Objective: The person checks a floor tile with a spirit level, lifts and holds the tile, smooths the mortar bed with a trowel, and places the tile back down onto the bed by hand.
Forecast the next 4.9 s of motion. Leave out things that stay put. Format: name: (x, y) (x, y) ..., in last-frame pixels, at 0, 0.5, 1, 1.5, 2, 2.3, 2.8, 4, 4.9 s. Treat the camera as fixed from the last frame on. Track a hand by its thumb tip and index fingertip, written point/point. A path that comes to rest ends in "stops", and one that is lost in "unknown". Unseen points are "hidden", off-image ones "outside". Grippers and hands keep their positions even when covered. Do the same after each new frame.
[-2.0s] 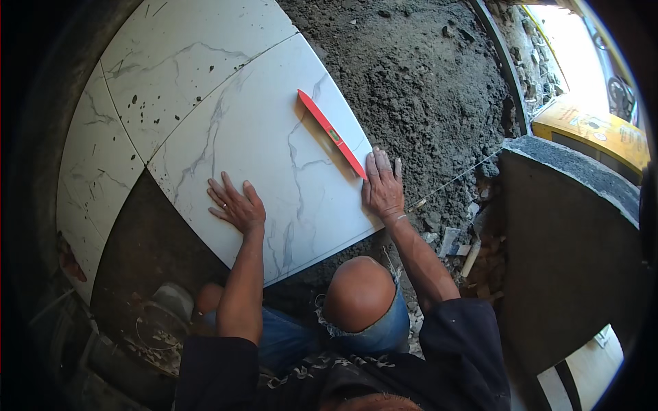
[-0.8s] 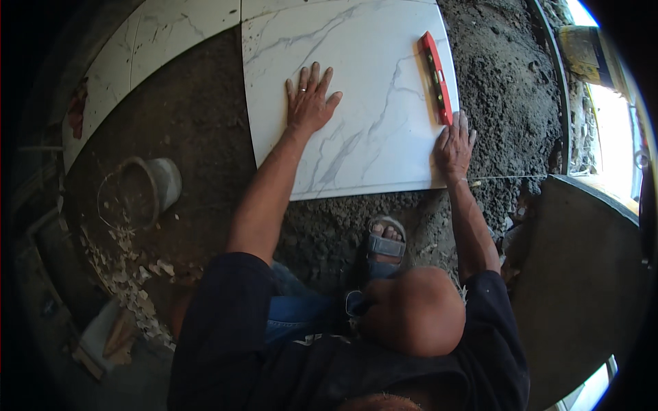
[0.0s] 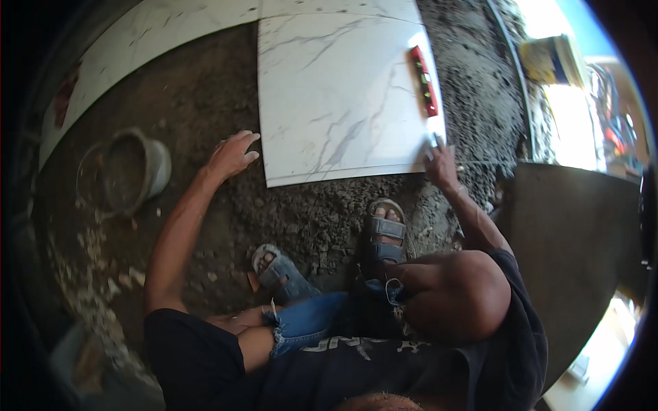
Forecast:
red spirit level: (425, 81) (425, 81) (425, 81) (425, 81) (425, 81) (430, 75) outside outside outside
left hand: (256, 157)/(256, 136) (301, 107)/(298, 84) (287, 126)/(283, 104) (274, 136)/(263, 130) (274, 159)/(259, 159) (288, 119)/(279, 108) (321, 71)/(310, 52) (320, 80)/(309, 59) (311, 89)/(298, 72)
right hand: (427, 156)/(429, 140) (412, 292)/(413, 286) (406, 281)/(404, 272) (391, 236)/(397, 234) (443, 117)/(444, 96) (433, 108)/(429, 94) (428, 9)/(428, 4) outside (399, 42)/(408, 32)

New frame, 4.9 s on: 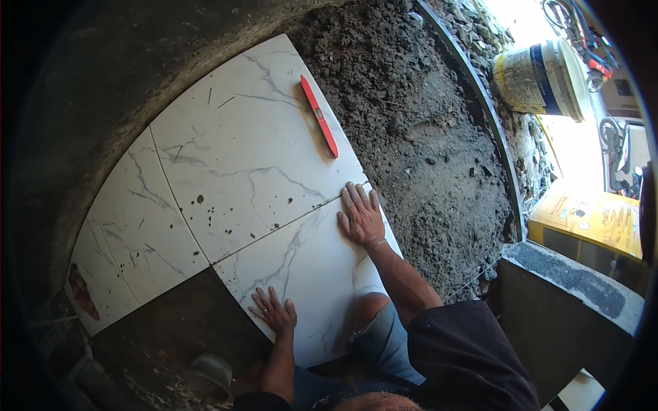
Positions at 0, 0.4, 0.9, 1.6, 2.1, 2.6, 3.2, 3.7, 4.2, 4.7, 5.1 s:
red spirit level: (319, 116) (319, 116) (319, 116) (319, 116) (319, 117) (319, 115) (319, 115) (319, 115) (320, 114) (316, 118) (239, 154)
right hand: (341, 214)/(345, 188) (341, 220)/(344, 194) (340, 223)/(344, 196) (325, 168)/(341, 146) (331, 161)/(338, 154) (333, 162)/(338, 156) (333, 161)/(338, 155) (333, 162)/(338, 155) (334, 162)/(339, 155) (330, 159)/(335, 146) (278, 181)/(282, 164)

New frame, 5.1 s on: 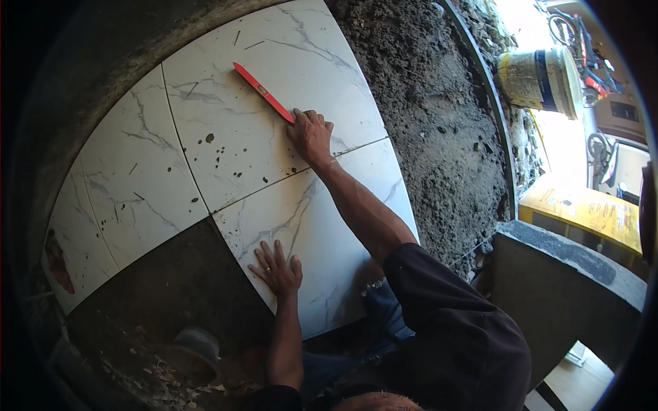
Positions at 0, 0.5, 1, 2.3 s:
left hand: (294, 258)/(276, 243) (293, 254)/(275, 237) (288, 247)/(270, 233) (277, 306)/(280, 307)
right hand: (292, 131)/(299, 114) (388, 210)/(402, 188) (394, 228)/(407, 207) (423, 249)/(427, 247)

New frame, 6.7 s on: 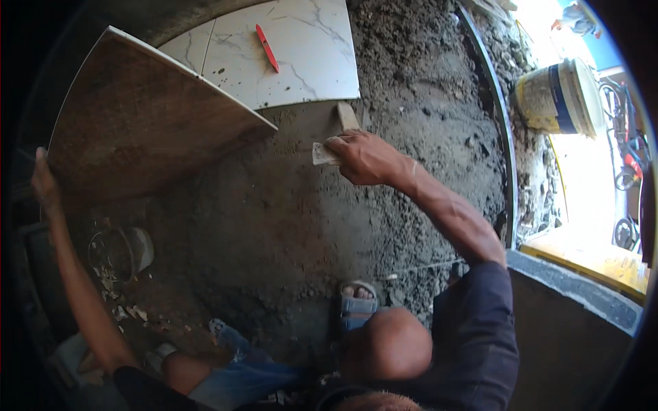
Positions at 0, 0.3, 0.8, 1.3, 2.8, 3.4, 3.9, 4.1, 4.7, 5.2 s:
white marble-pattern floor tile: (144, 118) (142, 126) (133, 130) (138, 144) (164, 243) (177, 258) (187, 258) (189, 257) (189, 258) (184, 261)
wooden trowel: (342, 137) (346, 138) (342, 160) (325, 138) (264, 151) (219, 151) (213, 147) (221, 139) (201, 146) (166, 166)
left hand: (38, 163)/(38, 151) (39, 172)/(40, 159) (36, 190)/(38, 180) (41, 198)/(43, 192) (75, 304)/(87, 292) (105, 335)/(111, 316) (115, 338)/(119, 318) (117, 338)/(120, 318) (118, 339)/(121, 318) (119, 343)/(122, 323)
right hand: (343, 166)/(335, 155) (351, 160)/(343, 152) (347, 191)/(337, 187) (332, 163)/(319, 154) (279, 173)/(259, 155) (237, 171)/(218, 153) (214, 178)/(207, 167) (220, 163)/(211, 157) (197, 171)/(192, 163) (169, 182)/(164, 176)

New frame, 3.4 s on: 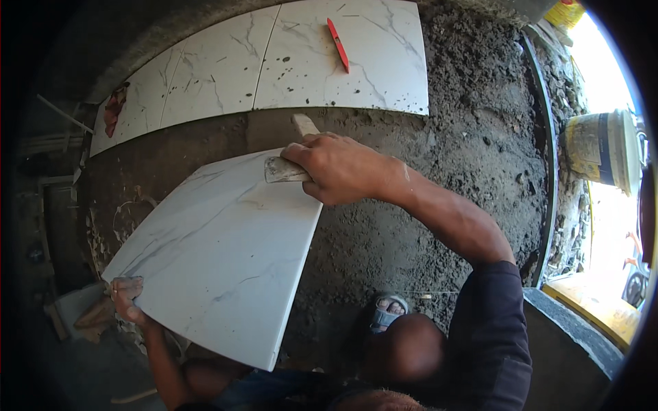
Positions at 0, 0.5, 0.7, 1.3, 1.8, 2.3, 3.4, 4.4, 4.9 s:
white marble-pattern floor tile: (226, 247) (237, 249) (239, 248) (241, 249) (236, 253) (235, 253) (232, 251) (230, 236) (228, 228)
wooden trowel: (298, 150) (287, 143) (297, 136) (273, 138) (231, 151) (225, 163) (262, 151) (360, 146) (391, 146)
left hand: (130, 313)/(138, 292) (141, 317)/(147, 294) (144, 318)/(149, 295) (145, 319)/(150, 296) (146, 324)/(150, 301) (149, 323)/(154, 300) (140, 315)/(147, 291) (128, 302)/(138, 281) (124, 298)/(134, 275)
right hand: (315, 174)/(296, 151) (284, 175)/(276, 162) (293, 160)/(281, 151) (266, 163)/(259, 153) (232, 169)/(226, 161) (230, 184)/(219, 175) (268, 176)/(256, 164) (363, 169)/(351, 154) (392, 166)/(383, 149)

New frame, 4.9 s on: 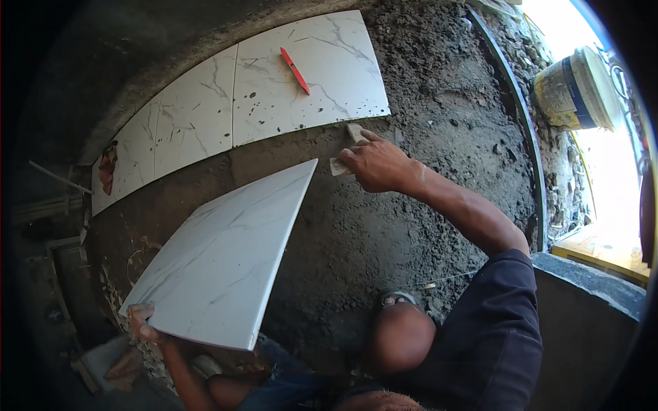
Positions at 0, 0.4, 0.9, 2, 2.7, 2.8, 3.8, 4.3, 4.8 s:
white marble-pattern floor tile: (226, 255) (225, 255) (223, 251) (218, 249) (212, 212) (200, 214) (196, 207) (196, 212) (188, 216)
wooden trowel: (353, 150) (377, 164) (390, 149) (482, 115) (473, 113) (446, 113) (450, 111) (450, 90) (433, 70)
left hand: (144, 329)/(151, 311) (138, 330)/(147, 312) (138, 324)/(146, 309) (132, 326)/(139, 308) (102, 285)/(117, 280) (93, 282)/(105, 278) (91, 269)/(101, 268) (91, 262)/(100, 267) (88, 266)/(92, 270)
right hand: (358, 167)/(346, 155) (374, 178)/(371, 175) (393, 174)/(399, 175) (502, 117)/(497, 106) (485, 110)/(475, 107) (467, 102)/(459, 102) (468, 103)/(463, 99) (472, 87)/(465, 80) (446, 62)/(440, 61)

